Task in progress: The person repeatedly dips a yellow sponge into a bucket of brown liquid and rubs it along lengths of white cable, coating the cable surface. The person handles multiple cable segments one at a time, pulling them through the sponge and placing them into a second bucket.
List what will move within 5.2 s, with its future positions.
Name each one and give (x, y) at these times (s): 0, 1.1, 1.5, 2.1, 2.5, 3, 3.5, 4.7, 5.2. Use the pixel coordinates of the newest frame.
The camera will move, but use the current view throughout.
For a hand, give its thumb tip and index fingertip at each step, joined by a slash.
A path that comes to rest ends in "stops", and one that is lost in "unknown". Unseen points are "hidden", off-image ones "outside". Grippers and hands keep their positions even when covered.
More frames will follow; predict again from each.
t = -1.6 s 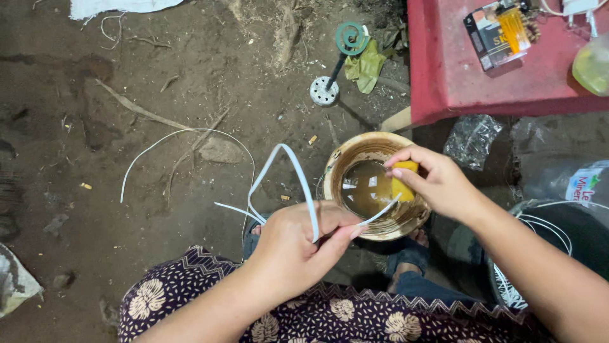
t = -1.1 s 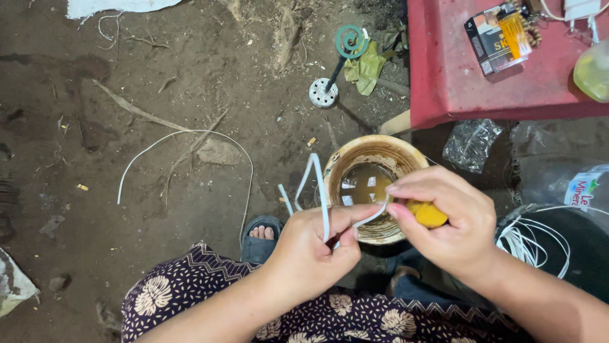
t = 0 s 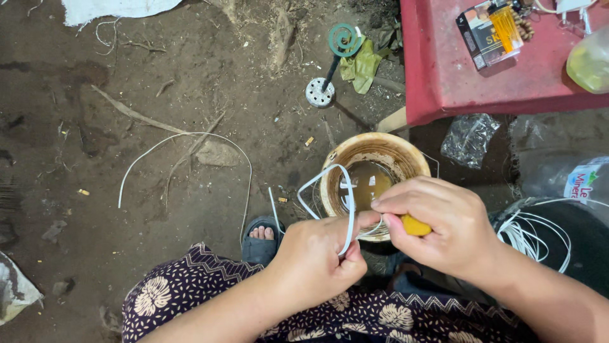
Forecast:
yellow sponge: (415, 225) (421, 234) (439, 214) (505, 146) (464, 152) (352, 180) (350, 183) (391, 176) (406, 185)
white cable segment: (335, 167) (359, 173) (362, 173) (320, 156) (321, 151) (299, 138) (295, 136) stops
left hand: (355, 253)/(374, 217) (368, 259)/(393, 220) (367, 261)/(395, 221) (358, 228)/(376, 210) (359, 218)/(375, 201) (349, 201)/(354, 189) (346, 198)/(353, 186) (347, 188)/(346, 189) (363, 196)/(365, 199)
right hand: (388, 218)/(387, 206) (398, 222)/(400, 215) (411, 210)/(409, 206) (495, 153)/(508, 146) (447, 161)/(460, 152) (345, 191)/(351, 175) (346, 194)/(339, 182) (380, 181)/(392, 179) (423, 199)/(388, 156)

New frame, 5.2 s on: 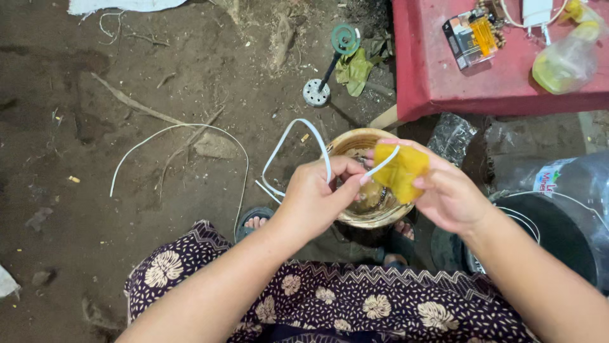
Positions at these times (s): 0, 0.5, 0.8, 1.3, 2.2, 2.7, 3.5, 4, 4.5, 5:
yellow sponge: (401, 171) (372, 171) (367, 180) (393, 158) (430, 148) (444, 134) (425, 151) (465, 128) (385, 174) (426, 141)
white cable segment: (299, 121) (288, 140) (304, 129) (324, 124) (294, 121) (275, 140) (323, 137) (322, 141) (306, 145) (306, 179)
left hand: (363, 179)/(364, 182) (353, 169)/(354, 181) (358, 178)/(355, 175) (367, 174)/(364, 178) (367, 185)/(367, 185) (351, 171)/(356, 175) (371, 188)/(364, 193) (370, 189)/(366, 195) (366, 179)/(366, 181) (361, 181)/(360, 182)
right hand: (416, 182)/(384, 146) (400, 171)/(363, 148) (374, 175)/(363, 159) (404, 152)/(398, 146) (439, 133)/(433, 124) (470, 125)/(442, 115) (426, 145)/(431, 140) (476, 119)/(474, 114) (395, 179)/(384, 155) (444, 145)/(421, 124)

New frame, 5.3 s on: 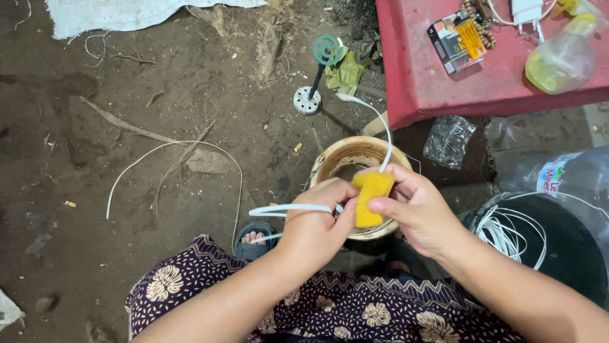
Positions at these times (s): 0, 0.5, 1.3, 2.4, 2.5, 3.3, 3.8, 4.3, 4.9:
yellow sponge: (371, 195) (432, 159) (537, 128) (434, 150) (462, 144) (572, 171) (507, 182) (410, 207) (372, 208)
white cable segment: (309, 208) (320, 217) (293, 198) (375, 152) (393, 148) (462, 120) (471, 195) (372, 187) (359, 176)
left hand: (358, 203)/(357, 198) (357, 210)/(355, 210) (329, 189)/(331, 194) (339, 187)/(353, 189) (342, 185)/(349, 191) (307, 172)/(342, 179) (361, 206)/(358, 185) (380, 196)/(388, 193) (367, 189)/(363, 187)
right hand: (372, 204)/(368, 176) (434, 154)/(444, 148) (549, 112)/(543, 112) (438, 142)/(439, 132) (469, 132)/(470, 127) (581, 163)/(568, 160) (499, 175)/(498, 174) (403, 203)/(389, 191) (370, 223)/(365, 179)

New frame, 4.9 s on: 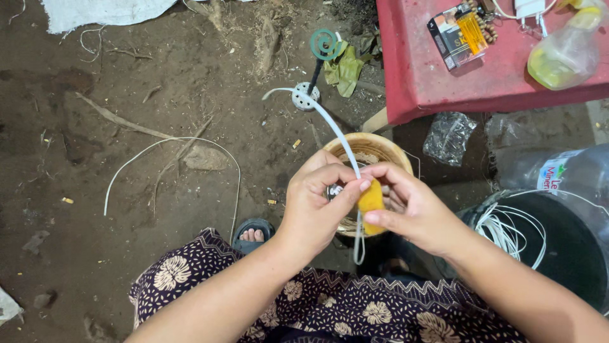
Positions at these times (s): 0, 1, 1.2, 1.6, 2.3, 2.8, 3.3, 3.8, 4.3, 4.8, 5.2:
yellow sponge: (370, 204) (385, 208) (390, 205) (396, 201) (396, 216) (434, 189) (459, 178) (393, 208) (414, 185) (444, 161) (460, 152)
white cable segment: (356, 171) (284, 136) (265, 128) (240, 129) (323, 257) (290, 220) (270, 226) (315, 298) (314, 330) (318, 330) (325, 323)
left hand: (364, 184)/(360, 182) (272, 122)/(269, 133) (237, 111)/(234, 121) (200, 98)/(202, 102) (365, 218)/(356, 222) (304, 171)/(303, 181) (272, 143)/(274, 149) (364, 213)/(359, 207) (359, 212)/(352, 217) (352, 208)/(348, 216) (352, 209)/(348, 218)
right hand: (368, 218)/(362, 175) (373, 208)/(377, 204) (378, 205)/(385, 200) (384, 203)/(390, 200) (393, 223)/(392, 212) (430, 190)/(423, 183) (441, 178)/(449, 178) (390, 217)/(392, 205) (415, 189)/(415, 180) (444, 162)/(447, 158) (459, 152)/(461, 146)

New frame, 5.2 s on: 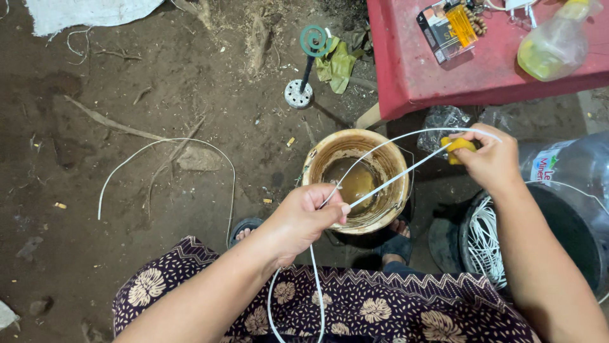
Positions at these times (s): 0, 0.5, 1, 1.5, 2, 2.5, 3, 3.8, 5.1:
yellow sponge: (459, 149) (517, 151) (414, 216) (452, 228) outside (476, 236) (484, 204) (357, 197) (360, 195)
white cable segment: (322, 324) (303, 277) (324, 263) (391, 223) (568, 196) (499, 224) hidden hidden hidden
white cable segment: (192, 139) (192, 139) (192, 139) (192, 139) (192, 139) (192, 139) (192, 139) (202, 154) (91, 168)
left hand: (346, 210)/(343, 219) (334, 188)/(332, 200) (352, 204)/(371, 216) (380, 204)/(385, 202) (337, 178)/(347, 164) (344, 183)/(352, 170) (302, 136)/(307, 122) (234, 222)/(227, 221) (94, 175)/(91, 180)
right hand: (458, 149)/(459, 143) (496, 157)/(515, 146) (393, 217)/(399, 203) (427, 226)/(435, 217) (602, 265)/outside (469, 243)/(472, 232) (467, 222)/(473, 186) (356, 208)/(361, 186) (360, 203)/(368, 192)

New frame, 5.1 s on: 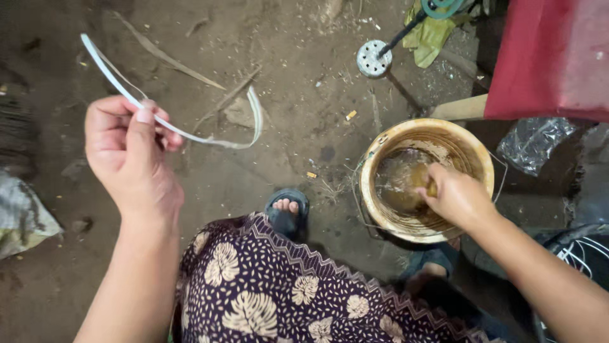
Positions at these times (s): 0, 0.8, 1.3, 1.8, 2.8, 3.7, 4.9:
yellow sponge: (422, 183) (440, 193) (445, 230) (445, 264) (438, 228) (399, 242) (478, 237)
white cable segment: (128, 95) (310, 133) (333, 119) (307, 119) (352, 130) (352, 139) (284, 134)
left hand: (142, 109)/(138, 115) (335, 172)/(340, 175) (361, 179)/(367, 180) (334, 160)/(342, 166) (375, 187)/(378, 193) (376, 194)/(381, 196) (271, 137)/(274, 142)
right hand: (421, 192)/(433, 182) (443, 186)/(456, 187) (407, 239)/(404, 224) (421, 260)/(426, 254) (442, 213)/(420, 190) (393, 255)/(392, 210) (464, 232)/(466, 229)

